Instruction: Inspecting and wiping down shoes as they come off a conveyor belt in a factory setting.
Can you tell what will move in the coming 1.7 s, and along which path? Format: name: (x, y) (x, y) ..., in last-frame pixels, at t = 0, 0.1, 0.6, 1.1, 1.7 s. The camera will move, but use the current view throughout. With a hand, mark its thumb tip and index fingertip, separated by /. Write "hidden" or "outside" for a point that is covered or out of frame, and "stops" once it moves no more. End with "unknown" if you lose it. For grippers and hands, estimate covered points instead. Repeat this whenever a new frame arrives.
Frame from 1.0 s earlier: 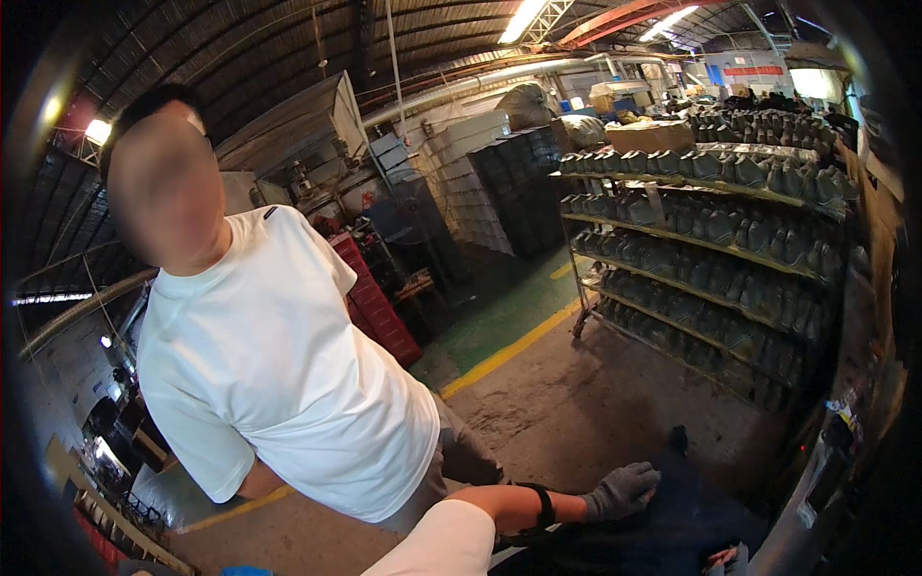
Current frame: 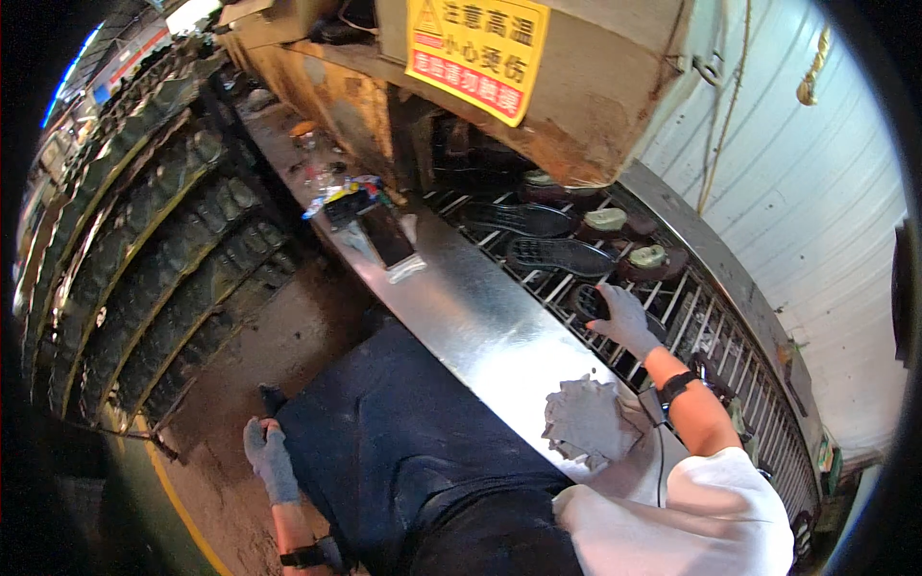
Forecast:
black rubber shoe sole: (611, 308) (604, 304) (420, 396) (437, 419) (417, 439)
brown leather shoe on a last: (648, 265) (648, 265) (648, 265) (618, 300) (557, 361)
left hand: (269, 421)/(268, 420) (262, 432)/(259, 430) (422, 383)/(421, 369) (438, 409)/(421, 402) (385, 392)/(382, 364)
right hand: (593, 324)/(601, 286) (592, 325)/(597, 286) (559, 326)/(552, 280) (591, 295)/(574, 284) (580, 361)/(551, 345)

